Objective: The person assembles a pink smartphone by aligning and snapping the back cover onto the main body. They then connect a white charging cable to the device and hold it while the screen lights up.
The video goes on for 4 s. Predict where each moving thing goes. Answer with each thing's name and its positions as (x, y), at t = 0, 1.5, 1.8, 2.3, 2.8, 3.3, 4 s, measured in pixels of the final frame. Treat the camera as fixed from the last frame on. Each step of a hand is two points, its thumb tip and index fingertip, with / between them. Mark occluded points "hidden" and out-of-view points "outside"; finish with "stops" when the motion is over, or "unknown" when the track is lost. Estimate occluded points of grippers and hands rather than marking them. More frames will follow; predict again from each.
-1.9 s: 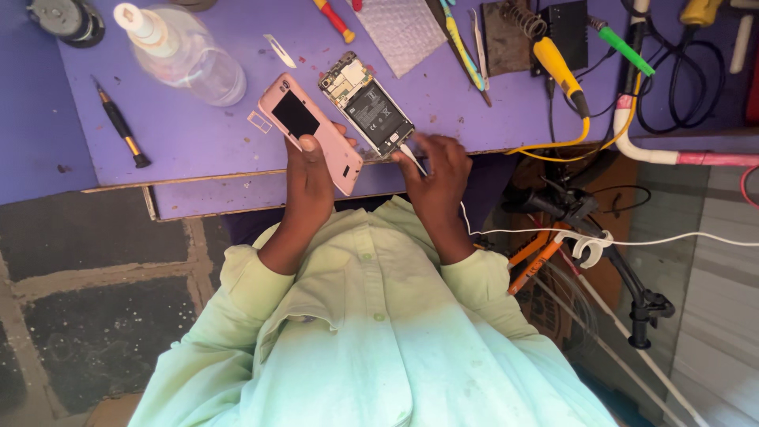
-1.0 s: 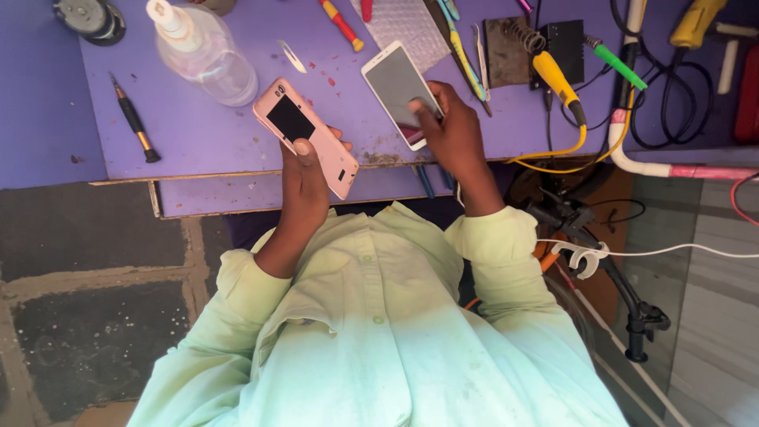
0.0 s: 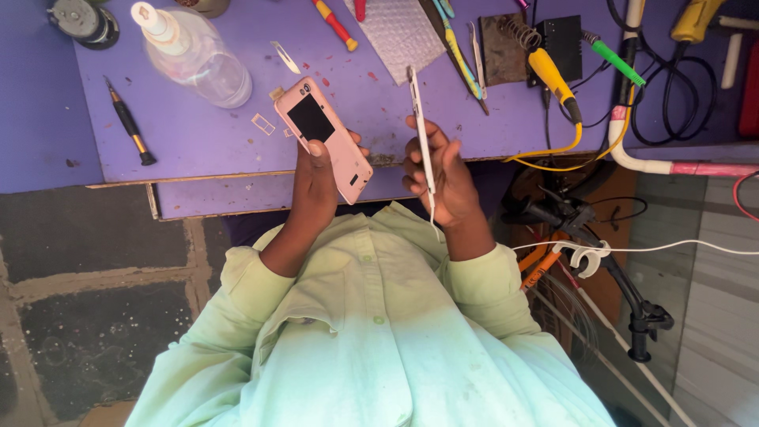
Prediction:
pink phone back cover: (323, 139) (337, 139) (334, 140) (327, 134) (311, 127) (322, 132) (341, 138)
white-fronted smartphone body: (421, 133) (376, 141) (373, 141) (370, 135) (354, 127) (361, 134) (400, 127)
left hand: (314, 146)/(336, 125) (393, 167)/(377, 140) (391, 160)/(372, 131) (386, 149)/(371, 124) (371, 145)/(353, 115) (379, 153)/(365, 129) (384, 160)/(341, 106)
right hand: (454, 144)/(413, 123) (373, 200)/(393, 136) (384, 205)/(410, 153) (405, 188)/(404, 180) (432, 106)/(471, 66) (372, 196)/(382, 141) (417, 165)/(411, 151)

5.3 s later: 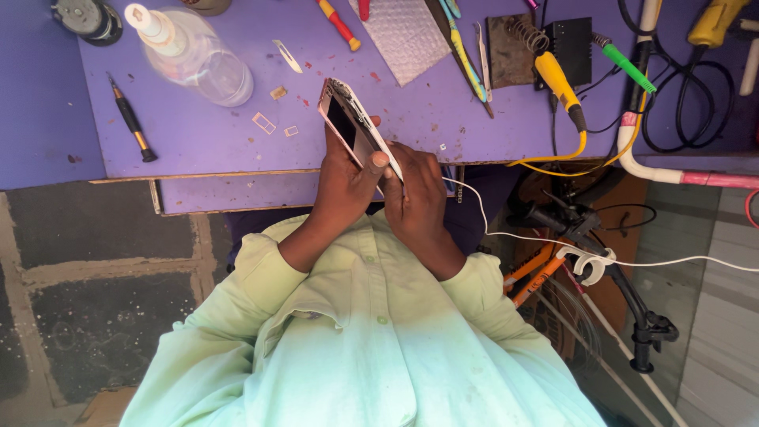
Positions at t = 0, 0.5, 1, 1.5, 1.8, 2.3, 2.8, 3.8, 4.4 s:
pink phone back cover: (345, 129) (342, 128) (339, 140) (340, 142) (353, 138) (357, 143) (362, 147) stops
white-fronted smartphone body: (365, 128) (356, 131) (346, 132) (346, 135) (361, 136) (369, 138) (377, 135) (373, 139) (369, 144)
left hand: (384, 157)/(346, 105) (377, 151)/(350, 112) (370, 146)/(331, 102) (374, 149)/(331, 106) (375, 154)/(336, 100) (376, 157)/(338, 100) (375, 158)/(344, 104) (380, 161)/(344, 105) (384, 173)/(341, 109)
right hand: (386, 167)/(388, 144) (375, 176)/(374, 141) (369, 190)/(363, 148) (370, 186)/(366, 147) (381, 185)/(375, 143) (388, 181)/(387, 145) (400, 172)/(398, 146) (396, 179)/(396, 150) (388, 190)/(386, 154)

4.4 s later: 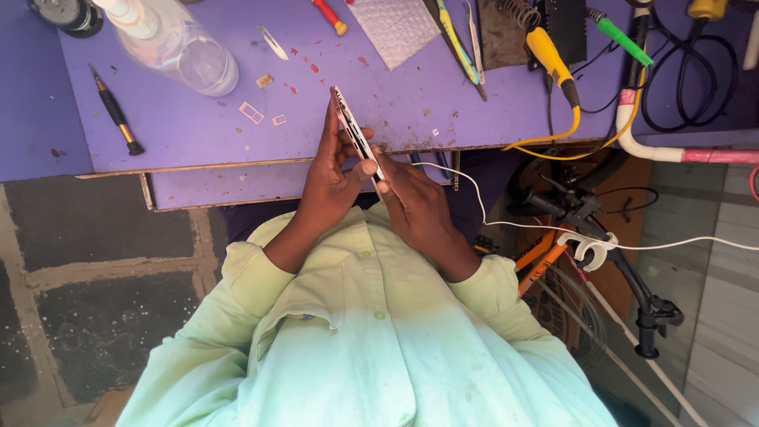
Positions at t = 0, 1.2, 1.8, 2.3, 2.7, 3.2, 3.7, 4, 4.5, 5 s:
pink phone back cover: (353, 139) (353, 161) (372, 137) (386, 160) (381, 176) (378, 171) (387, 158) (397, 152) (376, 131) (377, 125)
white-fronted smartphone body: (359, 138) (364, 147) (368, 159) (385, 168) (381, 177) (378, 174) (387, 160) (397, 155) (374, 141) (372, 139)
left hand: (375, 166)/(330, 102) (355, 130)/(360, 139) (345, 132)/(355, 136) (367, 167)/(371, 153) (374, 184)/(375, 166) (351, 180)/(385, 158) (348, 167)/(364, 147) (345, 154)/(351, 134) (357, 149)/(340, 134) (352, 145)/(350, 132)
right hand: (381, 184)/(376, 147) (387, 185)/(383, 154) (379, 198)/(371, 176) (421, 173)/(424, 159) (420, 178)/(425, 166) (413, 168)/(405, 160) (437, 154)/(445, 139) (455, 149)/(466, 137) (418, 155)/(424, 135) (415, 165)/(416, 151)

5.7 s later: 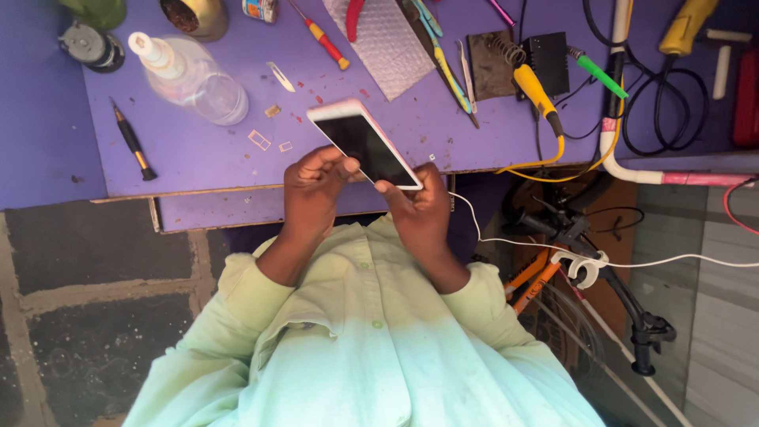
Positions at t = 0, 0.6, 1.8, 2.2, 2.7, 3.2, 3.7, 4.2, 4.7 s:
pink phone back cover: (385, 140) (400, 133) hidden hidden hidden hidden hidden hidden hidden
white-fronted smartphone body: (365, 145) (407, 133) (331, 151) (344, 144) (361, 126) (357, 130) (354, 130) (347, 127) (341, 120)
white charging cable: (534, 244) (534, 244) (534, 244) (521, 241) (523, 239) (517, 240) (521, 230) stops
left hand: (353, 164)/(355, 159) (380, 175)/(370, 149) (333, 149)/(345, 135) (316, 128)/(364, 117) (317, 99)/(376, 91) (311, 100)/(374, 91) (307, 103)/(370, 94) (295, 102)/(362, 87) (311, 96)/(367, 85)
right hand: (381, 184)/(399, 174) (403, 153)/(396, 140) (421, 205)/(426, 193) (406, 203)/(406, 195) (395, 196)/(391, 200) (393, 194)/(387, 202) (389, 199)/(393, 192) (392, 201)/(399, 197) (383, 201)/(383, 198)

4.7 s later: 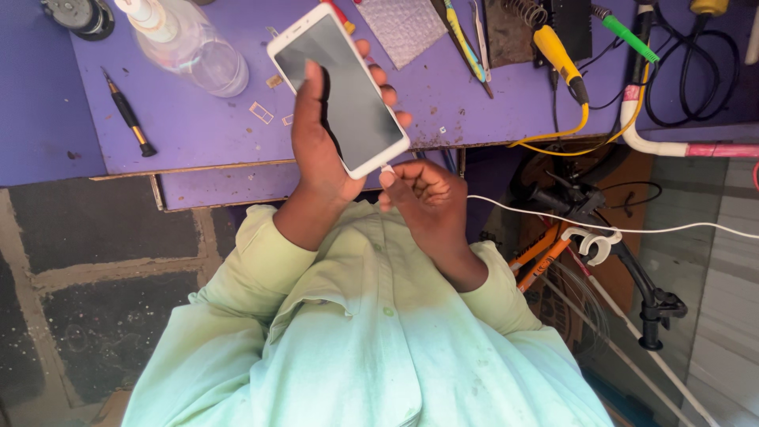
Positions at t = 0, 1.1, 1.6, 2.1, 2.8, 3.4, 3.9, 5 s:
white-fronted smartphone body: (339, 91) (336, 97) (348, 95) (362, 108) (355, 110) (350, 101) (325, 98) (380, 90)
white charging cable: (540, 213) (533, 213) (541, 217) (550, 235) (545, 230) (543, 226) (568, 219) (480, 218)
left hand: (304, 65)/(366, 52) (320, 84)/(364, 56) (352, 89)/(368, 53) (338, 84)/(380, 64) (330, 85)/(371, 70) (347, 94)/(376, 75) (298, 89)/(346, 69) (324, 60)/(410, 58)
right hand: (387, 180)/(387, 176) (382, 190)/(382, 193) (392, 190)/(392, 184) (409, 187)/(399, 189) (399, 187)/(393, 192) (400, 192)/(395, 196) (451, 203)/(456, 177) outside

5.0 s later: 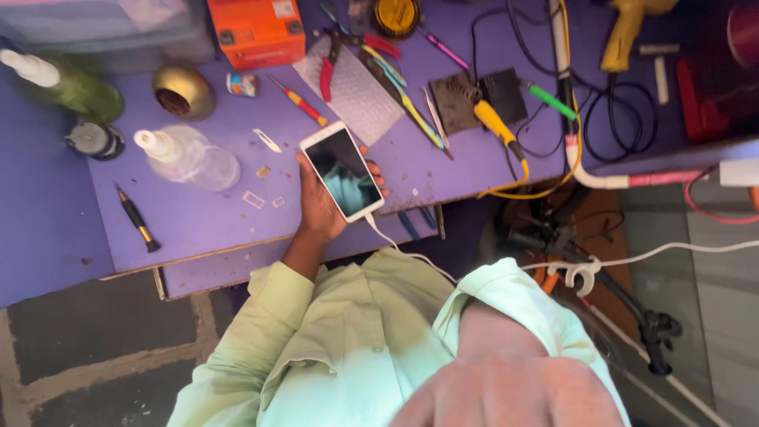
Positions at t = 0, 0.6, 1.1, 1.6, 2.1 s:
white charging cable: (439, 269) (508, 281) (498, 272) (506, 278) (477, 278)
right hand: outside/(560, 416) outside unknown

